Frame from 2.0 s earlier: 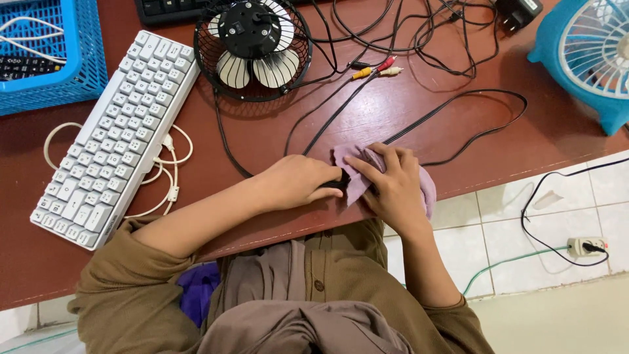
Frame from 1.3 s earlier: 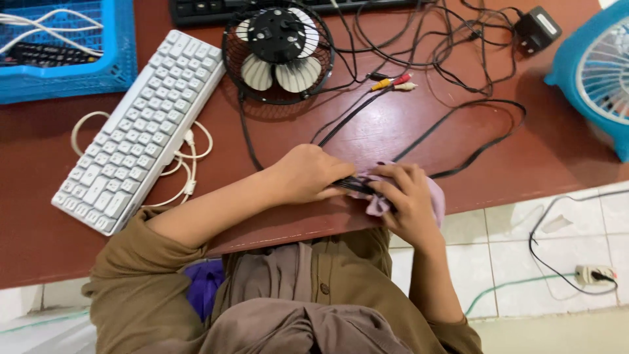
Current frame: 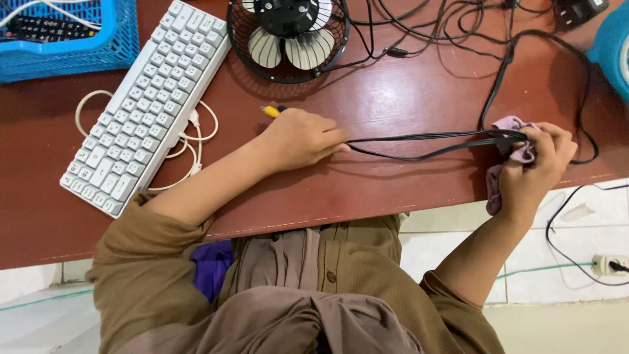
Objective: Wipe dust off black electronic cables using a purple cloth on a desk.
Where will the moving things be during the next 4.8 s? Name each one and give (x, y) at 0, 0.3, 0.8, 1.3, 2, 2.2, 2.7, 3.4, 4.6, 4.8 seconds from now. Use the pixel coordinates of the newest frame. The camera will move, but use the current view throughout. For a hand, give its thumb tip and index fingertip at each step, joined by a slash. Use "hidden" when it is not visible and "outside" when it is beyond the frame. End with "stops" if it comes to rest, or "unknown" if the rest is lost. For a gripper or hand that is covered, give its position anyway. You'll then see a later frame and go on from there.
purple cloth: (511, 148) (502, 149) (462, 175) (403, 160) (364, 172) (377, 159) (477, 142) (395, 169) (465, 140) (491, 141)
black RCA cable with colored plugs: (462, 140) (458, 150) (421, 163) (463, 168) (439, 153) (440, 150) (447, 147) (448, 154) (436, 157) (442, 154)
left hand: (345, 155)/(335, 141) (330, 171)/(318, 163) (317, 173)/(327, 155) (319, 170)/(321, 162) (317, 171)/(318, 163) (319, 170)/(322, 160) (322, 189)/(335, 170) (326, 192)/(332, 184) (330, 188)/(329, 181) (331, 188)/(328, 180)
right hand: (524, 154)/(523, 143) (506, 164)/(499, 147) (457, 170)/(472, 159) (406, 165)/(393, 149) (359, 184)/(348, 164) (377, 170)/(363, 148) (484, 150)/(490, 124) (390, 179)/(386, 161) (468, 149)/(472, 133) (483, 151)/(490, 138)

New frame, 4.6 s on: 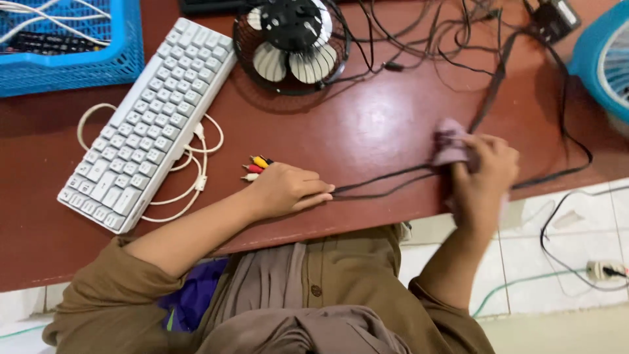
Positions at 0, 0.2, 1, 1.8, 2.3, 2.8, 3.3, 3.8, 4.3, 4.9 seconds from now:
purple cloth: (454, 152) (478, 153) (479, 146) (447, 153) (373, 195) (422, 160) (377, 189) (473, 155) (395, 182) (416, 181)
black RCA cable with colored plugs: (428, 168) (433, 165) (432, 169) (417, 168) (419, 172) (391, 176) (421, 166) (419, 167) (440, 161) (459, 161)
right hand: (457, 160)/(460, 145) (471, 162)/(477, 150) (478, 152)/(484, 140) (446, 156)/(451, 142) (363, 195)/(355, 177) (423, 161)/(424, 144) (372, 189)/(370, 172) (471, 157)/(477, 145) (389, 182)/(386, 164) (408, 182)/(405, 162)

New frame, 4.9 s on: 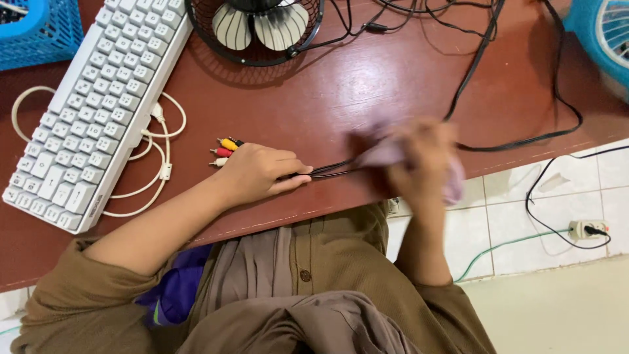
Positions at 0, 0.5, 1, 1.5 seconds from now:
purple cloth: (403, 155) (463, 119) (373, 167) (445, 135)
black RCA cable with colored plugs: (447, 133) (414, 134) (426, 133) (408, 136)
left hand: (306, 181)/(301, 173) (305, 180)/(302, 171) (307, 176)/(306, 161) (305, 170)/(305, 159)
right hand: (394, 157)/(391, 136) (465, 128)/(468, 113) (376, 165)/(374, 147) (441, 145)/(449, 127)

